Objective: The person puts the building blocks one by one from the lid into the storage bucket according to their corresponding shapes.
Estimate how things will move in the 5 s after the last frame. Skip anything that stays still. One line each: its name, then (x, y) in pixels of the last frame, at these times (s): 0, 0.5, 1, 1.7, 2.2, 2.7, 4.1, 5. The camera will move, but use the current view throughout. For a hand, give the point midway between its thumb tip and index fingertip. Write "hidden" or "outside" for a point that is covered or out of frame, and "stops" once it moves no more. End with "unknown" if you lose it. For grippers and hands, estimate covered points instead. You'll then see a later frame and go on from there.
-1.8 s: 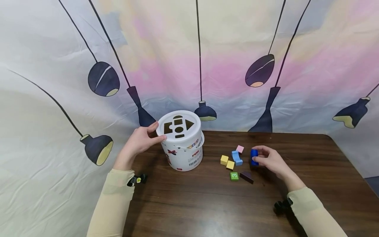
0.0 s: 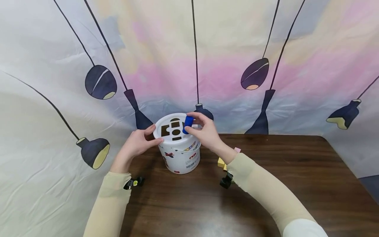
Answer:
dark blue cylinder block: (188, 124) (177, 125) (176, 125) (175, 126) hidden hidden hidden hidden
right hand: (182, 121) (170, 120) (169, 121) (169, 123) (168, 124) (169, 123) (223, 137) (239, 168)

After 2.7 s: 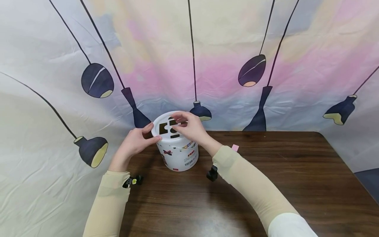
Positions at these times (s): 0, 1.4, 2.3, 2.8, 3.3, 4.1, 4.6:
right hand: (167, 121) (220, 134) (237, 165) (240, 174) (238, 175) stops

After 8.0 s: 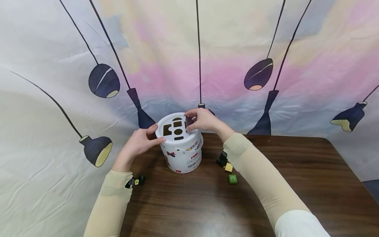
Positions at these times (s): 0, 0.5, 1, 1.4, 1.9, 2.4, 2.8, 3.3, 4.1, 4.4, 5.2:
right hand: (180, 122) (179, 123) (179, 123) (180, 124) (184, 121) (213, 128) (227, 141) (236, 153) (233, 157) (231, 157) (230, 160)

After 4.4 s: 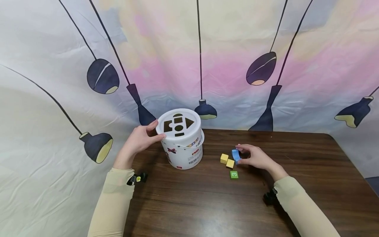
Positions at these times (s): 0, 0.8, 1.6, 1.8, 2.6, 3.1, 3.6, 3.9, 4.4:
light blue arch block: (236, 156) (237, 157) (237, 158) (238, 158) (241, 154) (238, 145) (221, 133) (207, 128) (202, 127)
right hand: (233, 154) (231, 156) (231, 157) (232, 157) (237, 154) (232, 144) (218, 133) (204, 127) (198, 125)

